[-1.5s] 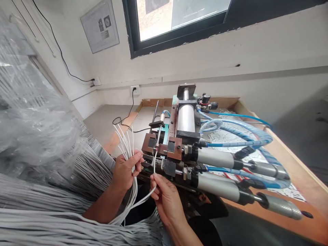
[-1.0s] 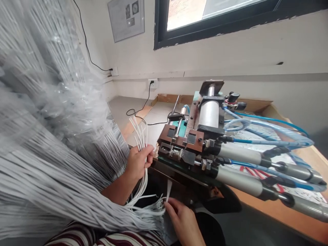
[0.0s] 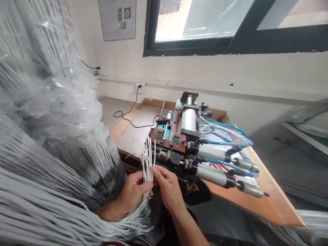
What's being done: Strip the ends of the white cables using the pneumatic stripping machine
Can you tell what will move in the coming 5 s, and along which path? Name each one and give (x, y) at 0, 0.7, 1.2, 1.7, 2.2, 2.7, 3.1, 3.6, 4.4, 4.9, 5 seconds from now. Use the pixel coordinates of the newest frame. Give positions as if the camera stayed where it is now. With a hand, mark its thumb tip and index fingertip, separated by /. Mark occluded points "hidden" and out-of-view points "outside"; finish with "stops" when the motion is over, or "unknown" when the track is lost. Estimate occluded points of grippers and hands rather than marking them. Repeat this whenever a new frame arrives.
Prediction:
bundle of white cables: (146, 191) (143, 180) (146, 186) (145, 189) (147, 190) (145, 189) (147, 190) (144, 189) (144, 191) (138, 197) (138, 197)
white cable: (155, 159) (162, 163) (172, 166) (174, 171) (174, 171) (177, 171) (174, 168) (177, 169) hidden hidden hidden
left hand: (153, 183)/(155, 181) (145, 161)/(146, 161) (151, 172)/(152, 175) (148, 171)/(150, 172) (153, 176)/(154, 177) (148, 173)/(149, 173) (152, 176)/(152, 175) (147, 170)/(150, 170) (152, 179)/(154, 179) (148, 178)/(148, 176) (148, 179)/(149, 177)
right hand: (154, 168)/(150, 170) (162, 158)/(158, 163) (158, 163)/(154, 165) (158, 168)/(155, 172) (155, 169)/(152, 172) (159, 167)/(156, 171) (156, 166)/(152, 170) (160, 165)/(154, 167) (157, 164)/(154, 166) (157, 181)/(155, 183) (157, 181)/(155, 184)

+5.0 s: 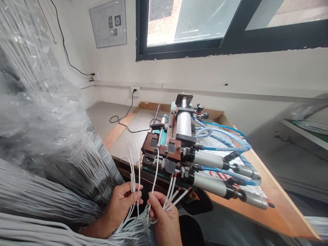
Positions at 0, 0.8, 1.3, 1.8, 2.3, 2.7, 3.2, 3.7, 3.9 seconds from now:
bundle of white cables: (131, 213) (136, 218) (134, 217) (136, 216) (136, 214) (136, 214) (138, 215) (136, 223) (137, 225)
left hand: (141, 192)/(143, 189) (144, 199)/(148, 199) (139, 189)/(146, 187) (142, 194)/(145, 193) (137, 188)/(142, 188) (138, 192)/(144, 189) (143, 201)/(149, 208) (139, 198)/(148, 206) (139, 196)/(147, 204)
right hand: (150, 195)/(149, 196) (150, 186)/(148, 185) (155, 181)/(155, 179) (148, 177)/(143, 178) (154, 175)/(150, 176) (153, 167)/(149, 171) (153, 168)/(147, 171) (150, 191)/(149, 194) (150, 194)/(150, 201)

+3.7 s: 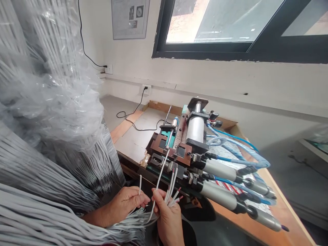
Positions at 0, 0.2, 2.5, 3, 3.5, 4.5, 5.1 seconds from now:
bundle of white cables: (138, 220) (139, 222) hidden hidden outside outside outside
left hand: (144, 196)/(151, 205) (144, 194)/(150, 203) (165, 173)/(169, 180) (163, 172)/(168, 176) (160, 197)/(164, 206) (137, 231)/(142, 239) (92, 212)/(103, 205)
right hand: (155, 190)/(152, 193) (154, 194)/(153, 200) unknown

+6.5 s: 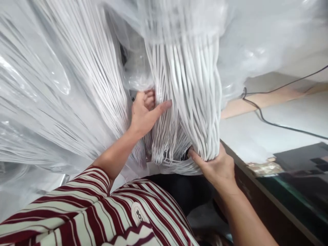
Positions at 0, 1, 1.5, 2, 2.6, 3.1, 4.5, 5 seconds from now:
thick bundle of white cables: (163, 123) (200, 145) (184, 167) (186, 200) (199, 184) (200, 189) (245, 180) (246, 179)
white cable: hidden hidden hidden hidden hidden hidden outside (325, 208)
left hand: (171, 104)/(158, 87) (236, 183)/(234, 159) (178, 158)/(194, 153) (211, 167)/(224, 183) (239, 168)/(242, 179) (239, 185)/(240, 184) (293, 182)/(287, 175) (297, 180)/(288, 171)
right hand: (192, 150)/(205, 142) (217, 194)/(185, 195) (261, 175)/(242, 174) (191, 186)/(195, 180) (206, 175)/(206, 172) (201, 180)/(204, 174) (323, 211)/(290, 195) (324, 208)/(278, 198)

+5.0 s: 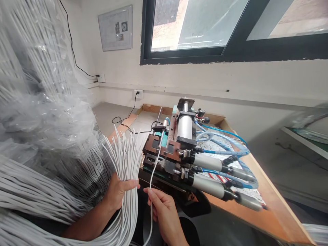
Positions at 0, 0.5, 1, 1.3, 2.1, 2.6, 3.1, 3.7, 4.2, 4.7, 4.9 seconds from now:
thick bundle of white cables: (129, 198) (130, 199) (135, 189) (137, 187) (133, 199) (133, 197) (134, 198) (135, 188) (134, 192) (133, 195) (133, 196)
white cable: hidden hidden (154, 173) (156, 172) (167, 192) (163, 192) hidden hidden hidden hidden hidden
white cable: hidden hidden hidden hidden hidden hidden (148, 179) (157, 171) (154, 170) (169, 192) (170, 196)
white cable: hidden hidden hidden hidden hidden hidden hidden hidden hidden (153, 181) (152, 187)
left hand: (138, 182)/(136, 178) (142, 182)/(140, 175) (143, 170)/(142, 166) (146, 168)/(144, 163) (143, 183)/(142, 178) (142, 180)/(140, 173) (143, 181)/(143, 171) (144, 165)/(142, 159) unknown
right hand: (149, 188)/(144, 194) (145, 197)/(144, 198) (153, 176)/(148, 177) (156, 171)/(151, 174) (151, 189)/(150, 202) (149, 187)/(149, 199) (148, 186)/(141, 187) (157, 171)/(152, 174) (152, 169)/(147, 169) (150, 184)/(148, 187) (149, 193)/(147, 199)

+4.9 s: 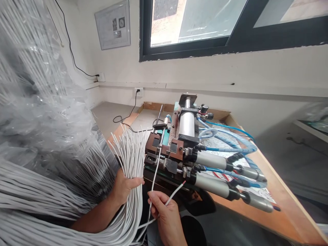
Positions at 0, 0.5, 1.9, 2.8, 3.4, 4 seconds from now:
white cable: (172, 196) (165, 184) hidden hidden hidden hidden
white cable: (153, 187) (155, 179) hidden hidden hidden hidden
right hand: (150, 193)/(149, 199) (148, 181)/(145, 179) (153, 175)/(151, 177) (151, 173)/(149, 174) (157, 174)/(156, 177) (151, 169)/(148, 172)

